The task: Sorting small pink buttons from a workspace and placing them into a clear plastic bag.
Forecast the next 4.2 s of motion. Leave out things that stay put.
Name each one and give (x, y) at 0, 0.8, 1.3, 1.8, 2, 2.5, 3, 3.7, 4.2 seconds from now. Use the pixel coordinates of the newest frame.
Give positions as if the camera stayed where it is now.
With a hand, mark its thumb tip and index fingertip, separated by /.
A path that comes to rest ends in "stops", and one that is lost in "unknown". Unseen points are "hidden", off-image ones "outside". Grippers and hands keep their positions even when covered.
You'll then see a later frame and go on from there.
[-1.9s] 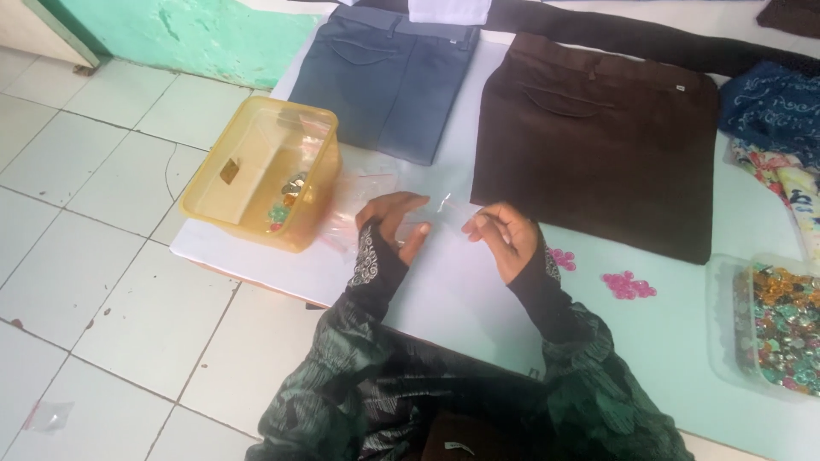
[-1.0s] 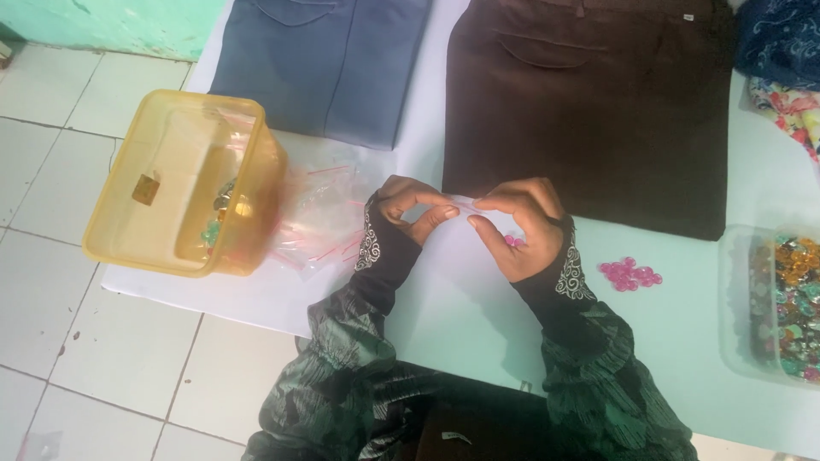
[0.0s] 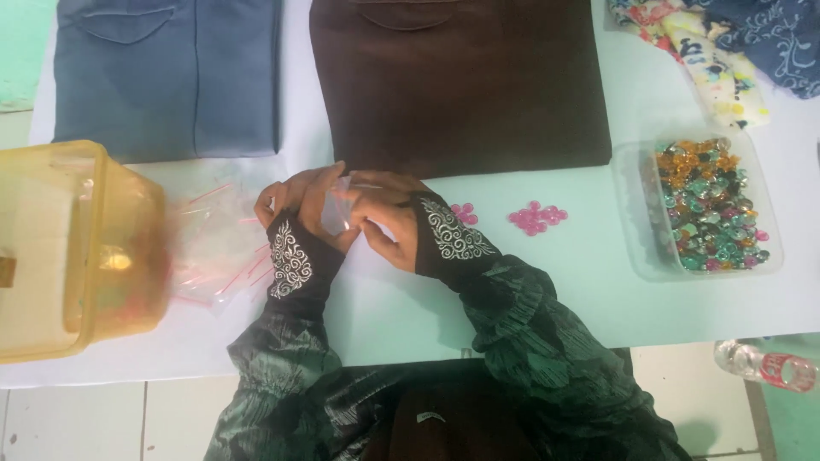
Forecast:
small clear zip bag: (340, 209) (329, 213) (326, 215) (376, 198) (409, 192) (427, 201) (451, 180) (417, 193) (413, 197)
left hand: (359, 212)/(335, 165) (357, 218)/(339, 199) (369, 230)/(353, 202) (423, 197)/(406, 182) (443, 188)/(428, 179) (461, 192)/(449, 183) (460, 187)/(450, 184) (442, 186)/(428, 176) (444, 192)/(428, 187)
right hand: (357, 220)/(351, 221) (340, 238)/(332, 228) (341, 239)/(319, 229) (460, 217)/(440, 199) (460, 234)/(439, 220) (463, 234)/(451, 233) (427, 213)/(417, 213) (451, 244)/(437, 227) (458, 219)/(449, 216)

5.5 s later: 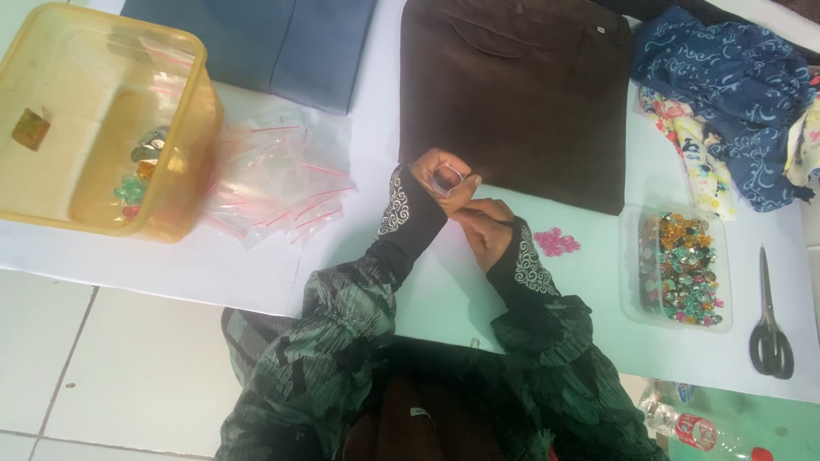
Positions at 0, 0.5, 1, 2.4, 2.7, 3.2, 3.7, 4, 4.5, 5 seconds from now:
small clear zip bag: (447, 181) (458, 189) (457, 186) (485, 216) (502, 216) (459, 166) (466, 183) (479, 194) (486, 201) (482, 203)
bunch of small pink buttons: (484, 229) (484, 229) (484, 229) (479, 248) (498, 245) (465, 198) (458, 194) (472, 205) hidden hidden
left hand: (474, 181)/(463, 174) (477, 193)/(472, 191) (484, 198)/(474, 181) (510, 229)/(513, 201) (507, 200)/(522, 206) (472, 168)/(469, 160) (497, 192)/(481, 176) (505, 210)/(492, 197) (506, 206)/(505, 187) (507, 205)/(497, 202)
right hand: (459, 223)/(449, 215) (479, 185)/(474, 174) (492, 218)/(487, 206) (500, 200)/(508, 205) (515, 170)/(522, 181) (487, 271)/(474, 247) (511, 262)/(500, 256) (553, 215)/(552, 207) (518, 204)/(513, 188) (511, 197)/(504, 183)

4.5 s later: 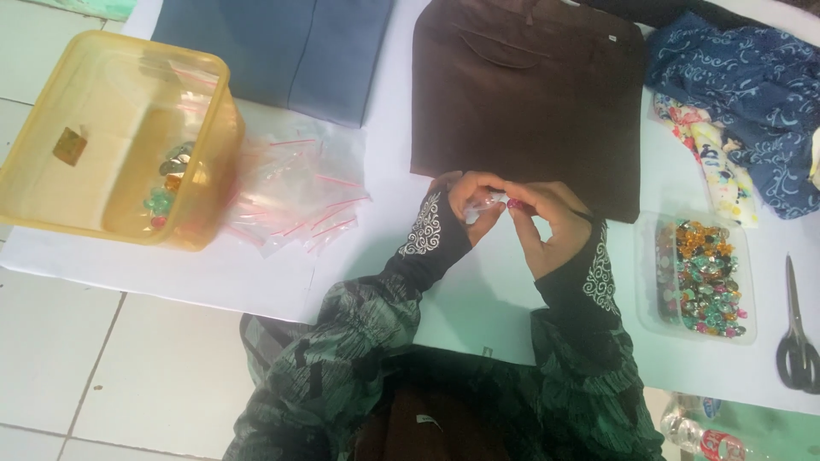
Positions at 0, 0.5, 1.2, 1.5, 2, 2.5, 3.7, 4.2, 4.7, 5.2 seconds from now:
small clear zip bag: (484, 205) (482, 207) (475, 211) (504, 188) (511, 180) (513, 186) (512, 190) (510, 196) (499, 198) (515, 195)
bunch of small pink buttons: hidden hidden (473, 213) (490, 201) (504, 203) (512, 212) (517, 215) (517, 218) (507, 212) (517, 205)
left hand: (503, 210)/(503, 192) (505, 210)/(495, 206) (501, 224)/(496, 205) (514, 217)/(508, 187) (506, 210)/(506, 184) (503, 215)/(503, 188) (517, 227)/(518, 192) (521, 225)/(515, 211) (503, 220)/(505, 194) (530, 219)/(536, 182)
right hand: (513, 208)/(508, 192) (505, 201)/(497, 187) (478, 221)/(481, 209) (526, 188)/(529, 190) (533, 186)/(534, 187) (548, 186)/(539, 189) (535, 195)/(527, 197) (538, 203)/(530, 200) (532, 221)/(530, 204) (539, 203)/(538, 189)

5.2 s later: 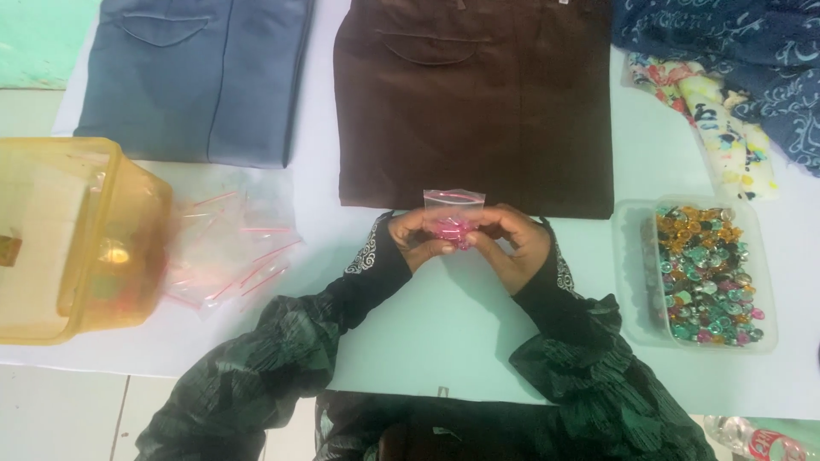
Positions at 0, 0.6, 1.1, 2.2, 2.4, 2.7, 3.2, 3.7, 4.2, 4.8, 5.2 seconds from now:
small clear zip bag: (452, 218) (476, 227) (478, 236) (482, 250) (417, 262) (270, 276) (59, 282) (85, 300) stops
small clear zip bag: hidden hidden hidden hidden hidden hidden hidden hidden (227, 287) (274, 284) (448, 260)
bunch of small pink buttons: (450, 232) (469, 248) (468, 254) (483, 263) (415, 275) (269, 285) (65, 297) (83, 303) stops
left hand: (458, 250)/(460, 208) (452, 234)/(453, 219) (452, 234)/(457, 225) (460, 262)/(476, 257) (355, 302)/(362, 287) (149, 330)/(170, 314) outside (158, 267)/(161, 246) (192, 289)/(199, 258) (286, 291)/(259, 238) (449, 269)/(444, 251)
right hand: (462, 233)/(459, 217) (461, 235)/(461, 219) (479, 228)/(471, 224) (453, 264)/(454, 255) (387, 289)/(387, 278) (180, 341)/(185, 340) outside (214, 295)/(193, 269) (261, 295)/(244, 280) (301, 272)/(294, 264) (452, 274)/(457, 251)

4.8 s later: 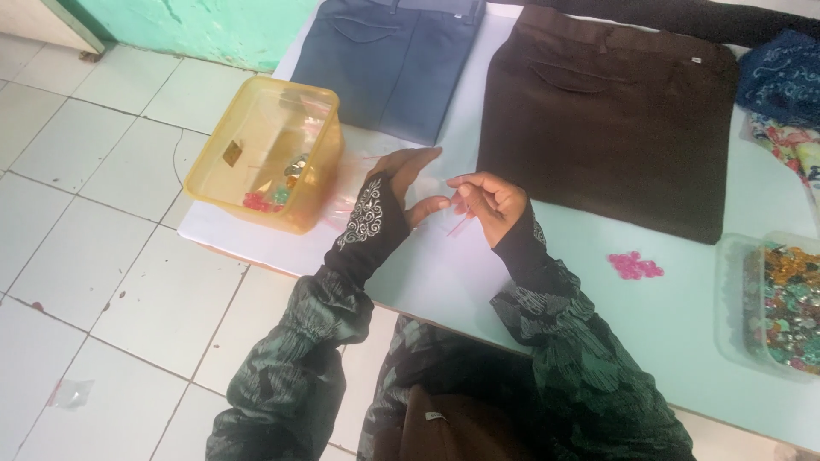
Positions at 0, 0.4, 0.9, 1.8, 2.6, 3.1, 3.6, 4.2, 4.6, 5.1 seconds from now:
small clear zip bag: (438, 195) (578, 211) (656, 240) (641, 216) (623, 214) (624, 226) (602, 219) (609, 226) (605, 224) (601, 231)
left hand: (450, 199)/(440, 155) (576, 220)/(573, 207) (651, 228)/(649, 233) (635, 224)/(625, 217) (635, 233)/(641, 197) (627, 248)/(631, 211) (631, 230)/(623, 216) (643, 238)/(632, 223) (639, 235)/(630, 219) (631, 245)/(624, 227)
right hand: (465, 188)/(455, 184) (582, 220)/(591, 202) (672, 246)/(676, 224) (664, 224)/(659, 214) (650, 229)/(643, 223) (637, 237)/(631, 231) (663, 235)/(659, 221) (641, 258)/(631, 247) (649, 249)/(639, 239) (644, 213)/(633, 206)

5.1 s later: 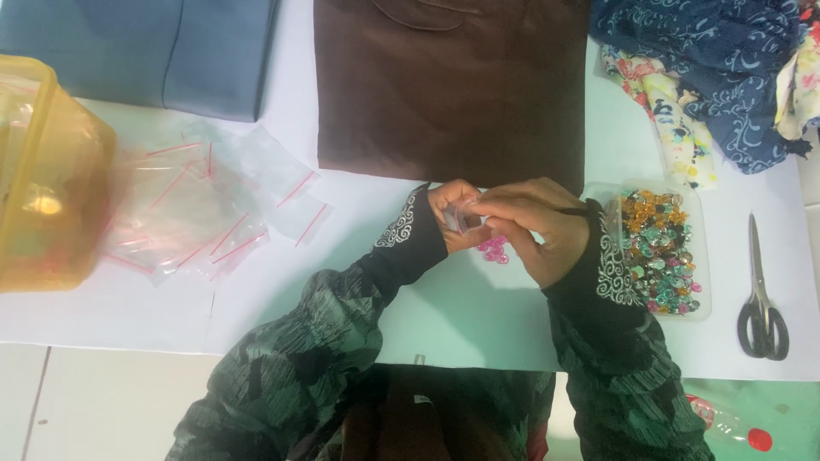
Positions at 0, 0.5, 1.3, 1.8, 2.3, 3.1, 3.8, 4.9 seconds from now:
right hand: (492, 214)/(479, 207) (527, 232)/(524, 225) (492, 211)/(485, 206) (510, 239)/(498, 232) (502, 209)/(493, 203) (497, 241)/(491, 239) (504, 214)/(494, 212) (492, 215)/(485, 202)

